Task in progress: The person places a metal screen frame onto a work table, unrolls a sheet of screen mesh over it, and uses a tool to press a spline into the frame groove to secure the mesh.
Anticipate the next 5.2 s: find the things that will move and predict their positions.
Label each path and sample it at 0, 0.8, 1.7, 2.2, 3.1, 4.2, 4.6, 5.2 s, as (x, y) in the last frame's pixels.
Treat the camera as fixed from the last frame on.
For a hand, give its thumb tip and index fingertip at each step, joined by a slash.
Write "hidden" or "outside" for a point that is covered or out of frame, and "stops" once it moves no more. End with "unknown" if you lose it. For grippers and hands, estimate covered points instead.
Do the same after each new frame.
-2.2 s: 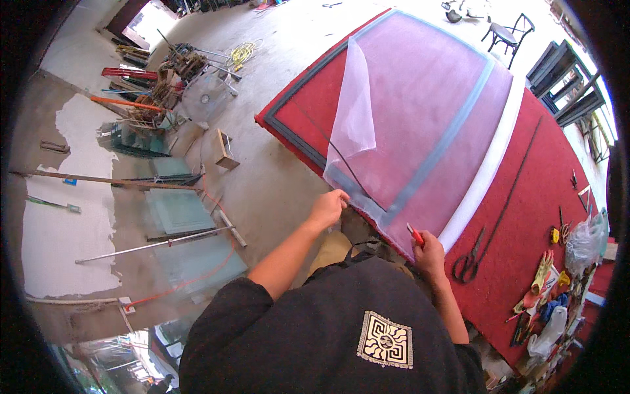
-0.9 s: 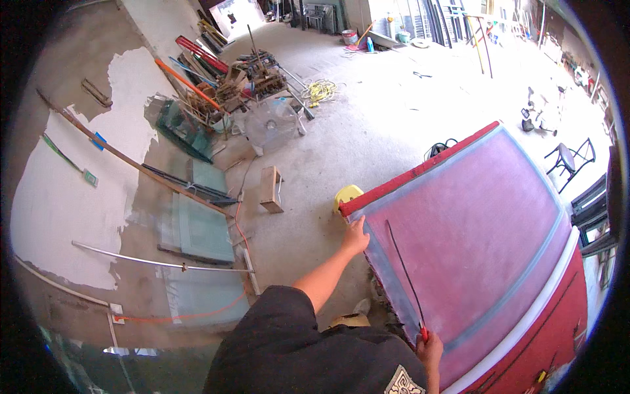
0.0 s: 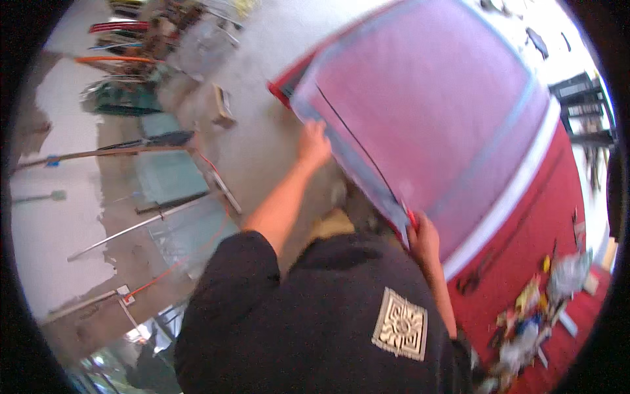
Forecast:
red-handled spline roller: (411, 218) (304, 246) (406, 215) (404, 212) (397, 200) (366, 163) (355, 151) (415, 224)
translucent screen mesh sheet with white roll: (428, 123) (427, 153) stops
black rubber spline strip: (366, 153) (366, 153) (363, 161) (371, 169) (368, 171) (357, 154) (347, 145) (360, 162)
left hand: (326, 140)/(323, 124) (352, 166)/(345, 144) (384, 199)/(368, 165) (386, 199)/(368, 164) (382, 195)/(357, 161) (356, 171)/(337, 143) (355, 172)/(336, 141) (360, 177)/(340, 146)
right hand: (409, 229)/(412, 217) (275, 303)/(268, 290) (413, 225)/(417, 225) (411, 221)/(417, 223) (403, 207)/(407, 208) (374, 171)/(379, 173) (364, 162)/(368, 160) (416, 228)/(424, 230)

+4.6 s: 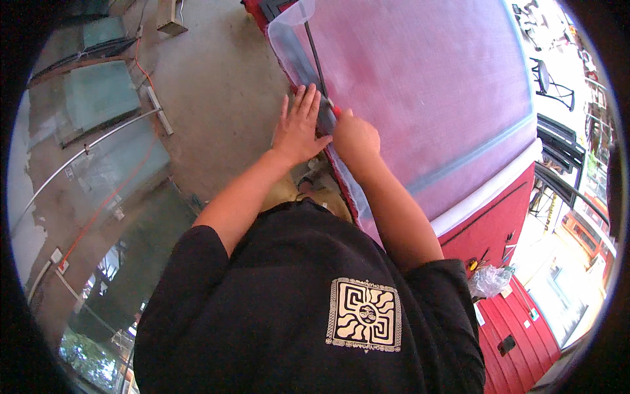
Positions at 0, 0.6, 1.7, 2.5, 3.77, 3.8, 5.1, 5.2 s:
red-handled spline roller: (336, 110) (373, 203) hidden (437, 214) (437, 205) stops
translucent screen mesh sheet with white roll: (423, 98) (423, 98) (423, 98) (423, 98) (449, 84) (448, 82) (435, 74) (435, 74)
black rubber spline strip: (326, 97) (333, 118) (324, 97) stops
left hand: (328, 135)/(317, 92) (332, 140)/(319, 98) (250, 168)/(247, 160) (252, 112)/(253, 106) (274, 9)/outside stops
right hand: (344, 128)/(348, 126) (374, 208)/(380, 210) unknown

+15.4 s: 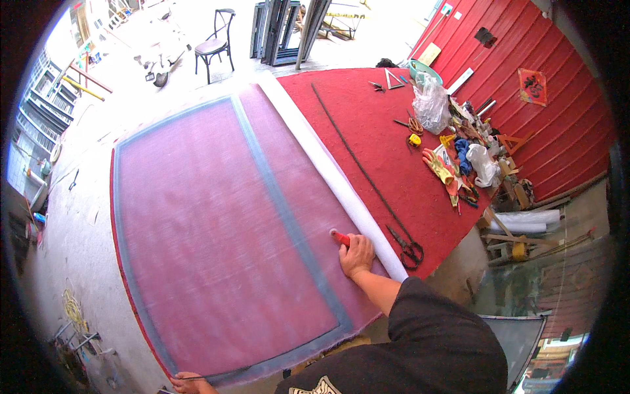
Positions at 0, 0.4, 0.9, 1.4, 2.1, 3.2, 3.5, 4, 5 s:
red-handled spline roller: (342, 238) (341, 239) (342, 239) (348, 235) (350, 225) (388, 234) stops
left hand: (175, 373)/(169, 376) (174, 371)/(166, 373) (175, 366)/(167, 366) (180, 376)/(174, 380) (185, 385)/(187, 389) (194, 374)/(201, 373) (193, 373)/(199, 371) (191, 377)/(196, 374) (189, 379)/(193, 378)
right hand: (344, 245)/(350, 237) (344, 247)/(350, 237) (345, 246)/(351, 237) (349, 243)/(354, 233) (352, 233)/(360, 224) (374, 249)/(375, 242) (375, 248)/(375, 243) (377, 248)/(388, 241) (383, 241)/(395, 234)

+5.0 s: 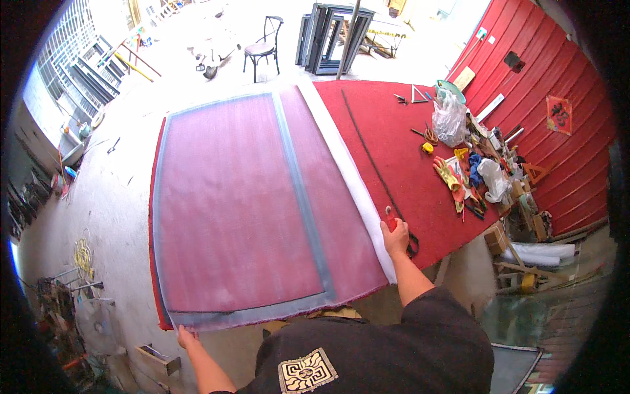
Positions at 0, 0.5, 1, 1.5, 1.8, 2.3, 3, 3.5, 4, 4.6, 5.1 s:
red-handled spline roller: (391, 221) (365, 225) (355, 232) (354, 230) (340, 236) (292, 273) (256, 302) (252, 302) (237, 303) (234, 304) (220, 306)
translucent screen mesh sheet with white roll: (261, 205) (258, 205) (256, 203) (250, 222) (241, 230) (234, 248) stops
black rubber spline strip: (236, 310) (236, 310) (236, 310) (236, 310) (236, 310) (236, 310) (240, 307) (240, 307) (233, 308) (230, 308) (221, 309)
left hand: (179, 323)/(183, 325) (168, 322)/(176, 326) (166, 326)/(174, 328) (165, 320)/(171, 325) (173, 324)/(174, 328) (180, 320)/(167, 318) (212, 314)/(190, 312) (213, 313)/(190, 311) (213, 311)/(189, 310) (212, 311)/(191, 308) (204, 313)/(189, 308)
right hand: (381, 223)/(394, 221) (360, 230)/(368, 226) (353, 237)/(359, 233) (348, 235)/(354, 233) (336, 241)/(340, 236) (297, 277)/(291, 267) (264, 303)/(270, 296) (260, 302)/(265, 298) (249, 301)/(252, 298) (240, 301)/(243, 298) (228, 303)/(232, 299)

